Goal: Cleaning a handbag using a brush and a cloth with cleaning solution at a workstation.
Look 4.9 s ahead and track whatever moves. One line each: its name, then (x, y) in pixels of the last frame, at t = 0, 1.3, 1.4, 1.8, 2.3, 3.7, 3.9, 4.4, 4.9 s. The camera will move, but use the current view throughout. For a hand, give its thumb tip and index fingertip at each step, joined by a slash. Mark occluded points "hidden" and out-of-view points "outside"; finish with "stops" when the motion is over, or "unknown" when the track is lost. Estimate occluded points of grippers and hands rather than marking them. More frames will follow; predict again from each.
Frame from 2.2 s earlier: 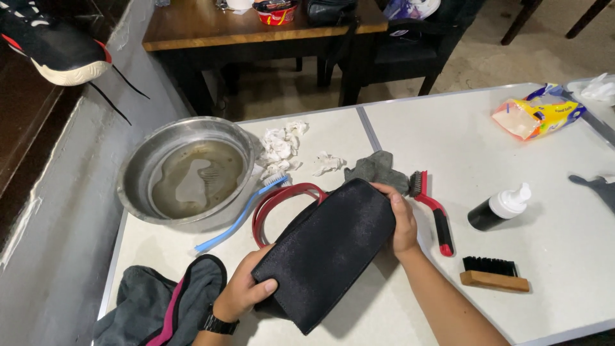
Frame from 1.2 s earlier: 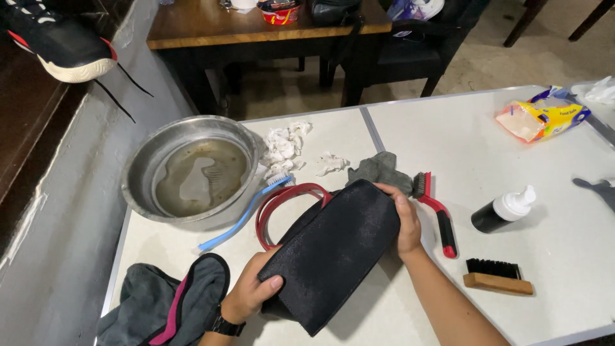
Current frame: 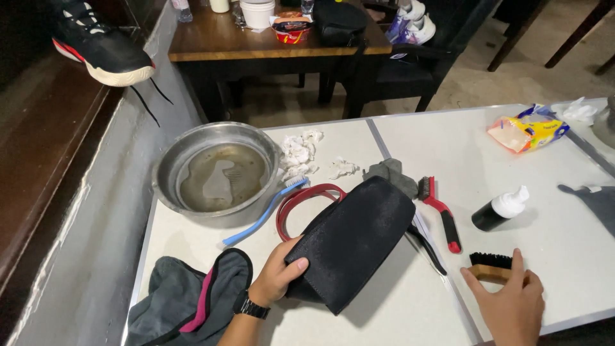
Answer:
wooden brush with black bristles: (494, 269) (446, 261) (448, 259) (462, 259) (445, 276) (405, 284) (406, 286) (427, 245) (348, 244)
right hand: (466, 268)/(520, 250) (443, 278)/(468, 246) (447, 275)/(463, 248) (477, 274)/(477, 248) (456, 283)/(458, 246) (415, 279)/(415, 248) (415, 278)/(411, 252) (438, 237)/(425, 212) (348, 253)/(339, 227)

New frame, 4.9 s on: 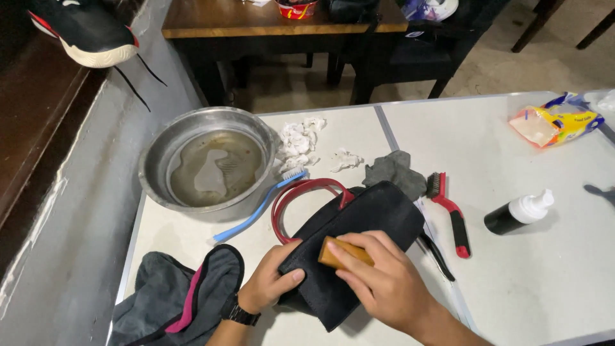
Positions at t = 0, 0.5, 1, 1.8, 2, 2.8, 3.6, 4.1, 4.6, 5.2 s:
wooden brush with black bristles: (345, 255) (353, 240) (381, 209) (377, 211) (372, 221) (348, 273) (370, 235) (378, 229) (395, 216) (383, 223)
left hand: (305, 269)/(311, 264) (312, 271)/(316, 263) (314, 269)/(318, 260) (318, 266)/(322, 259) (318, 267)/(320, 261) (310, 264)/(311, 256) (315, 269)/(312, 262) stops
right hand: (346, 261)/(336, 234) (350, 245)/(348, 218) (371, 222)/(380, 192) (377, 231)/(362, 209) (351, 248)/(355, 218) (336, 306)/(337, 266) (353, 264)/(360, 227) (363, 256)/(367, 214) (376, 239)/(388, 203) (367, 250)/(378, 213)

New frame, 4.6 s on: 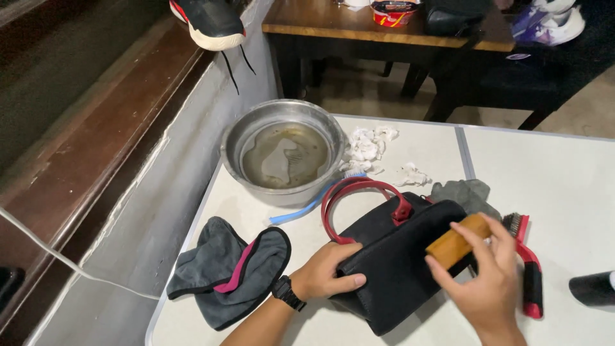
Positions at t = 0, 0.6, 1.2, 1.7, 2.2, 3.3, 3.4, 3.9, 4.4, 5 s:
black handbag with red handles: (398, 259) (394, 257) (399, 252) (392, 251) (387, 252) (392, 250) (392, 251) (389, 250) stops
wooden brush with black bristles: (457, 241) (443, 245) (413, 267) (434, 250) (459, 239) (435, 244) (447, 241) (450, 235) (446, 247) (427, 259)
left hand: (365, 273)/(358, 269) (364, 272)/(355, 269) (354, 262)/(362, 254) (351, 258)/(362, 248) (351, 263)/(356, 252) (356, 262)/(362, 258) (356, 262)/(361, 258) (355, 260)/(359, 258) (348, 255)/(362, 245) (346, 255)/(360, 246)
right hand: (431, 260)/(453, 226) (417, 269)/(439, 233) (392, 301)/(410, 257) (405, 277)/(428, 237) (426, 254)/(451, 222) (407, 271)/(426, 233) (415, 261)/(439, 227) (417, 259)/(439, 224) (412, 273)/(433, 236) (400, 290)/(415, 247)

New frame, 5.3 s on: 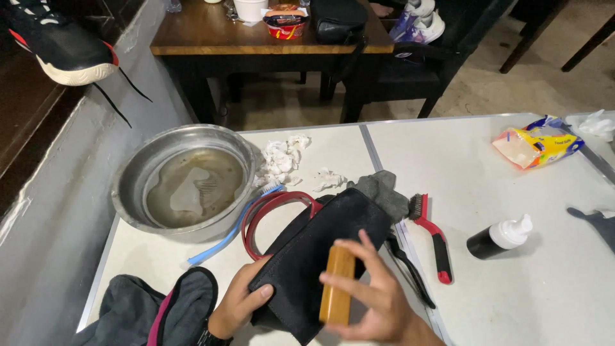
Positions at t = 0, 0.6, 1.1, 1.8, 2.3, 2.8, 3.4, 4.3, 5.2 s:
wooden brush with black bristles: (336, 285) (342, 270) (337, 276) (375, 234) (335, 300) (321, 309) (331, 303) (396, 226) (408, 221)
right hand: (328, 319)/(325, 276) (329, 304)/(332, 260) (328, 310)/(327, 265) (352, 259)/(363, 226) (326, 332)/(319, 287) outside/(302, 306) (328, 338)/(314, 296) (371, 246)/(383, 217) (384, 237)/(396, 213)

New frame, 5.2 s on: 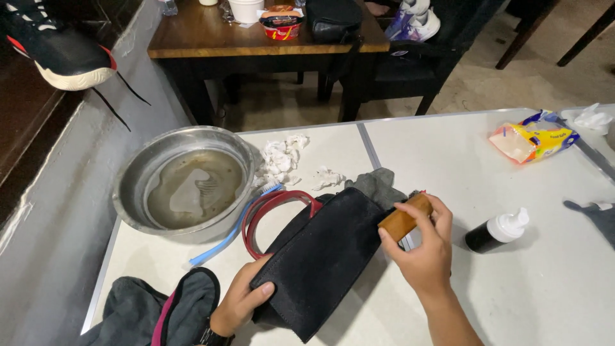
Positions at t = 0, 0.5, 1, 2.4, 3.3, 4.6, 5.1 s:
wooden brush with black bristles: (405, 218) (383, 222) (370, 226) (336, 271) (323, 289) (321, 305) (322, 293)
left hand: (274, 281)/(290, 265) (284, 288)/(292, 275) (298, 299)/(293, 291) (294, 302)/(285, 297) (291, 301)/(284, 295) (288, 318)/(276, 295) (293, 304)/(275, 294)
right hand: (382, 235)/(393, 210) (358, 242)/(372, 217) (351, 250)/(361, 219) (325, 302)/(330, 264) (310, 323)/(316, 288) outside/(309, 303) (308, 329)/(313, 288)

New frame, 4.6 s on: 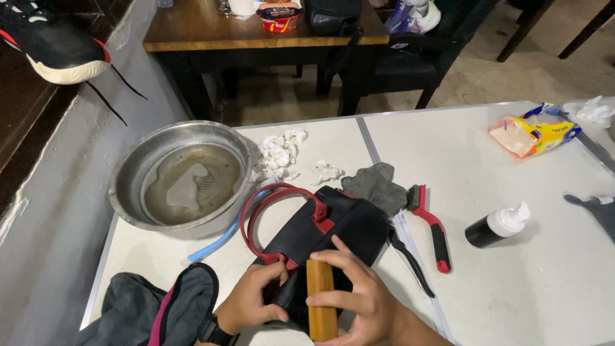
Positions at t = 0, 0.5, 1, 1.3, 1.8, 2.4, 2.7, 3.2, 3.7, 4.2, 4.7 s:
wooden brush with black bristles: (321, 299) (322, 287) (339, 266) (327, 293) (337, 283) (348, 280) (350, 292) (367, 286) (356, 307) (358, 312) (363, 300)
left hand: (288, 312)/(276, 289) (293, 298)/(274, 288) (292, 295)/(273, 289) (291, 296)/(273, 289) (293, 295)/(274, 289) stops
right hand: (313, 341)/(309, 297) (308, 322)/(313, 282) (318, 303)/(329, 263) (315, 332)/(318, 288) (322, 319)/(326, 280) (330, 318)/(339, 281) (333, 327)/(344, 294) (347, 317)/(362, 289) (336, 339)/(349, 303) (342, 327)/(353, 300) (345, 332)/(359, 300)

